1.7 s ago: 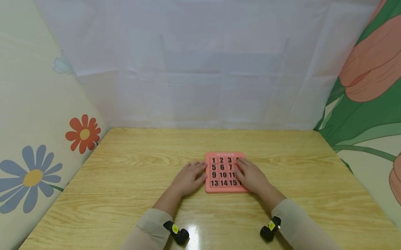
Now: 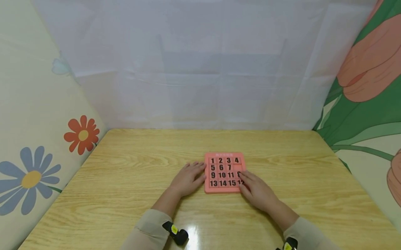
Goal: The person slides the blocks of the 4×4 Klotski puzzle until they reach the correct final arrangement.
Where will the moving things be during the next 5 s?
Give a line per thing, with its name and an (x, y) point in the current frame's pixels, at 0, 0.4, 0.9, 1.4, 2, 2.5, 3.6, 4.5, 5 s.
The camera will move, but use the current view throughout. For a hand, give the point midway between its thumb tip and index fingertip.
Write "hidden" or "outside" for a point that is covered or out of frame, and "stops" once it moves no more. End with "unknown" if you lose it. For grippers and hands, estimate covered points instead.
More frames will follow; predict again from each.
right hand: (226, 179) (225, 177) (225, 174) (224, 171) (225, 172) (228, 179) (228, 188) unknown

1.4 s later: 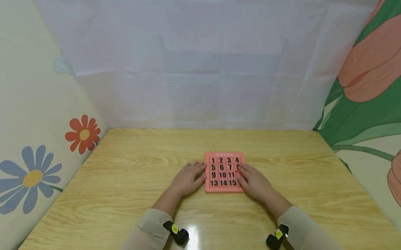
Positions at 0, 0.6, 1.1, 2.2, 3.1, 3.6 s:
right hand: (225, 171) (226, 172) (228, 179) (228, 188) unknown

